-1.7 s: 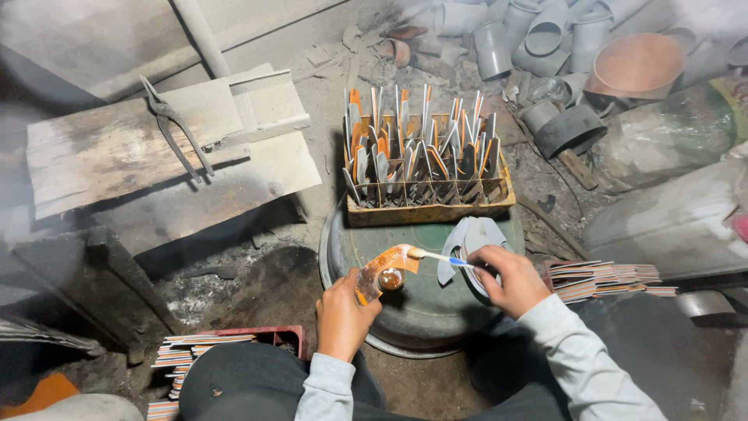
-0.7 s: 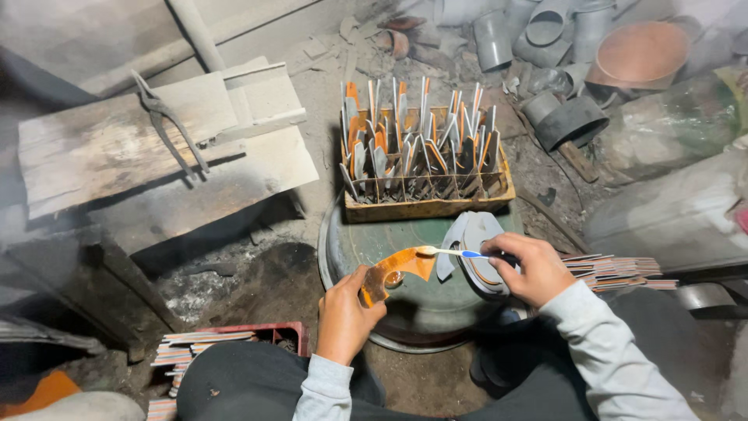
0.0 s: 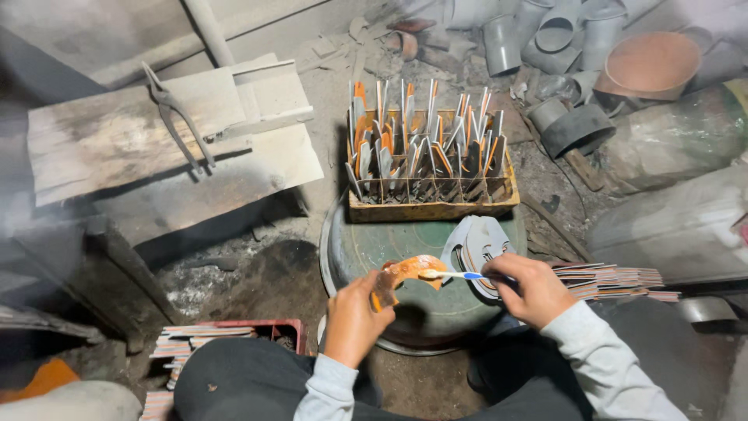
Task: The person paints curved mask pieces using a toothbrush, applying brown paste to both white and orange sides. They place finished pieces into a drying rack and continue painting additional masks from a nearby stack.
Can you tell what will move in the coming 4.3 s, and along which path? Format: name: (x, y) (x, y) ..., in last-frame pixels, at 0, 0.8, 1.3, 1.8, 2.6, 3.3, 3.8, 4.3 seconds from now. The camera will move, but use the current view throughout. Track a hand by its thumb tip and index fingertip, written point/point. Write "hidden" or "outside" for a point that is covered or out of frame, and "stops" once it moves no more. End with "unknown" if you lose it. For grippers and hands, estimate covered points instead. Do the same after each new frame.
blue and white toothbrush: (463, 275) (454, 280) (483, 291) (486, 276) (443, 292) (452, 292) (474, 291) (501, 292)
orange curved mask piece: (404, 269) (419, 277) (409, 271) (416, 279) (423, 283) (418, 281) stops
left hand: (390, 307)/(377, 270) (402, 316)/(392, 272) (390, 309)/(383, 274) (396, 315)/(390, 276) (405, 319)/(397, 278) (403, 317)/(393, 278) stops
right hand: (493, 283)/(483, 270) (494, 288)/(486, 276) (512, 297)/(504, 285) (518, 287)/(510, 273) (474, 311)/(464, 293) (483, 320)/(477, 299) (506, 309)/(503, 295) (530, 305)/(527, 291)

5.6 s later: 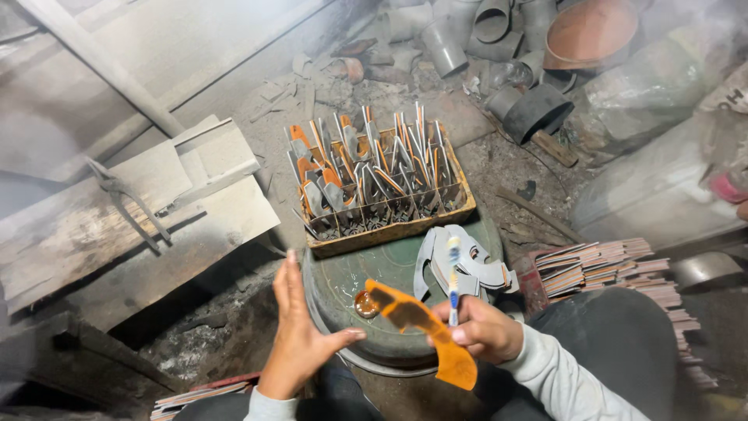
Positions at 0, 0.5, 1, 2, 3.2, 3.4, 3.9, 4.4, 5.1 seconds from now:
blue and white toothbrush: (453, 284) (476, 274) (460, 279) (443, 288) (395, 288) (417, 279) (406, 295) (396, 297) (415, 277)
orange curved mask piece: (425, 322) (438, 307) (418, 281) (381, 311) (351, 290) (351, 293) (359, 297) (368, 305) (372, 306)
left hand: (359, 334)/(284, 254) (331, 299)/(338, 290) (428, 354)/(389, 303) (356, 364)/(354, 326) (336, 335)/(327, 308) (334, 337)/(327, 308) (342, 340)/(337, 310) (345, 345)/(344, 311) (350, 347)/(347, 317)
right hand: (456, 334)/(423, 334) (479, 327)/(440, 325) (431, 315)/(412, 295) (477, 297)/(466, 283) (418, 296)/(415, 288) (431, 281)/(432, 279) (433, 289)/(430, 285) (431, 287)/(421, 277) (438, 285)/(435, 278)

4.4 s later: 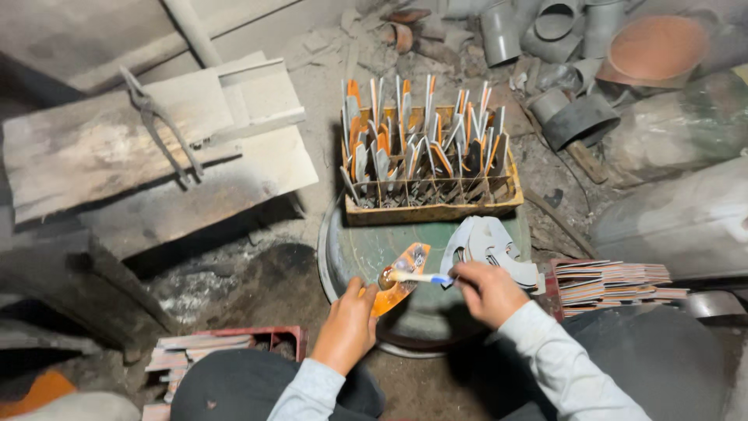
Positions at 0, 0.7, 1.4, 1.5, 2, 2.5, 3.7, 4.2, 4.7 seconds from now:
blue and white toothbrush: (429, 278) (451, 263) (472, 224) (462, 230) (469, 238) (458, 239) (351, 162) (348, 179) (519, 212)
orange curved mask piece: (401, 282) (405, 283) (428, 284) (431, 286) (413, 269) (439, 286) (364, 139) (361, 169) (353, 166)
left hand: (372, 317)/(376, 283) (377, 320)/(378, 290) (400, 330)/(402, 294) (408, 337)/(409, 298) (389, 307)/(382, 274) (414, 338)/(416, 300) (392, 279)/(356, 235) (399, 290)/(386, 271) (443, 263)/(430, 256)
right hand: (466, 275)/(457, 263) (474, 274)/(472, 267) (478, 259)/(456, 242) (464, 276)/(440, 250) (486, 258)/(481, 249) (470, 281)/(445, 252) (369, 183)/(364, 176) (373, 197)/(363, 157) (506, 239)/(500, 205)

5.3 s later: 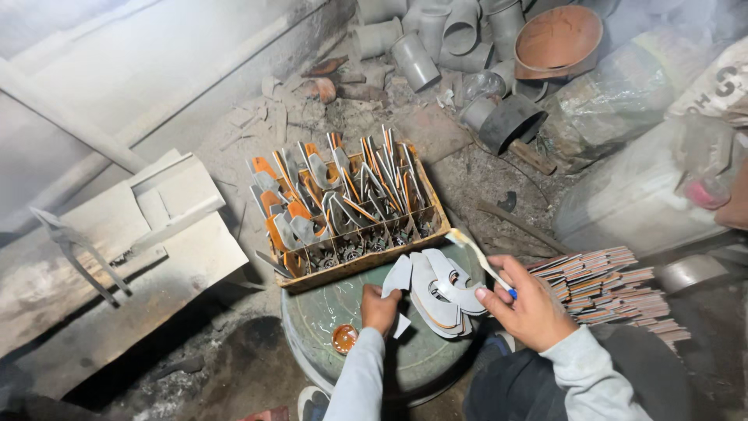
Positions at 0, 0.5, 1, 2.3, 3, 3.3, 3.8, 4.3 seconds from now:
blue and white toothbrush: (491, 271) (398, 317) (364, 334) (340, 351) (374, 318) (380, 312) (365, 340) (387, 314)
white curved mask piece: (394, 284) (242, 355) outside (219, 399) (232, 395) (229, 394) (231, 388) (232, 401)
left hand: (399, 291)/(383, 290) (240, 333)/(257, 322) (173, 386)/(196, 358) (272, 354)/(290, 348) (277, 356)/(296, 348) (275, 353)/(291, 346) (274, 355)/(283, 344) (281, 357)/(290, 350)
right hand: (480, 294)/(487, 268) (422, 329)/(415, 314) (390, 347)/(381, 332) (365, 357)/(368, 350) (385, 332)/(389, 328) (400, 331)/(402, 327) (385, 349)/(386, 342) (405, 326)/(409, 322)

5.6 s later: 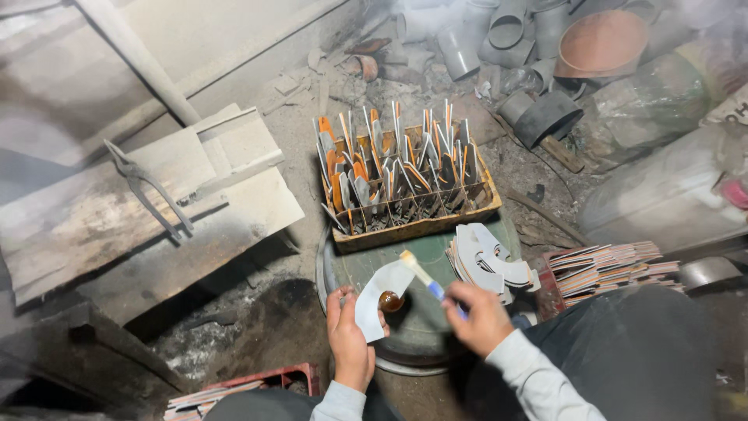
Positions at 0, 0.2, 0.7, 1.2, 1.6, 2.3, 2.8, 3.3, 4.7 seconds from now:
blue and white toothbrush: (430, 283) (438, 272) (404, 300) (434, 278) (471, 251) (449, 267) (460, 269) (459, 271) (410, 295)
white curved mask piece: (375, 291) (375, 287) (378, 282) (380, 290) (376, 287) (384, 282) (428, 322) (430, 329) (365, 284)
left hand: (351, 293)/(355, 286) (347, 292)/(352, 286) (354, 296)/(357, 289) (353, 298)/(357, 293) (343, 292)/(356, 278) (388, 309)/(366, 272) (403, 344)/(408, 285) (396, 348)/(395, 297) (356, 316)/(326, 282)
right hand: (446, 302)/(450, 298) (453, 291)/(457, 290) (429, 314)/(433, 308) (447, 295)/(451, 292) (479, 277)/(470, 277) (437, 293)/(438, 306) (462, 290)/(481, 302) (461, 293)/(483, 304) (432, 306)/(422, 292)

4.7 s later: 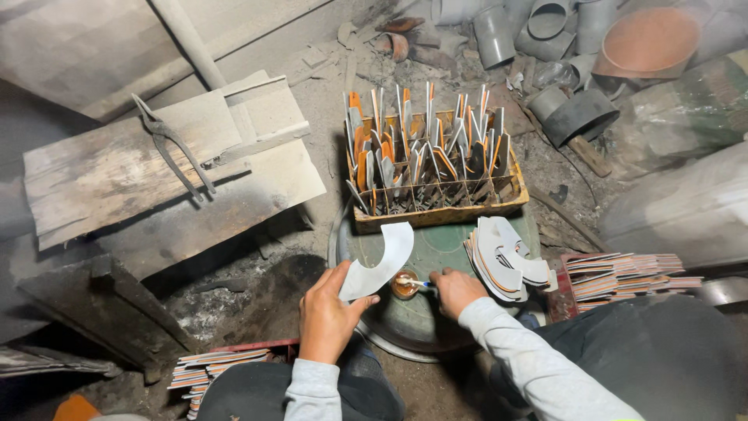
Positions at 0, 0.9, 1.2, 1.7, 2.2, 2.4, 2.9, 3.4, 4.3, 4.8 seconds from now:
blue and white toothbrush: (423, 284) (451, 281) (451, 295) (474, 255) (427, 278) (453, 272) (448, 269) (459, 248) (465, 259) (427, 276)
white curved mask piece: (387, 267) (408, 274) (410, 276) (402, 269) (398, 268) (398, 270) (406, 277) (416, 282) (392, 265) (396, 264)
left hand: (375, 297)/(347, 261) (398, 305)/(372, 265) (401, 306)/(375, 266) (394, 299)/(370, 262) (389, 300)/(366, 264) (386, 300)/(364, 262) (391, 306)/(373, 266) (396, 309)/(379, 268) (381, 294)/(355, 259) (384, 296)/(360, 259)
right hand: (445, 297)/(436, 282) (489, 295)/(476, 277) (498, 296)/(482, 278) (498, 268)/(488, 255) (455, 290)/(441, 279) (470, 276)/(461, 273) (494, 275)/(475, 259) (498, 263)/(481, 248) (498, 271)/(485, 258) (453, 286)/(440, 278)

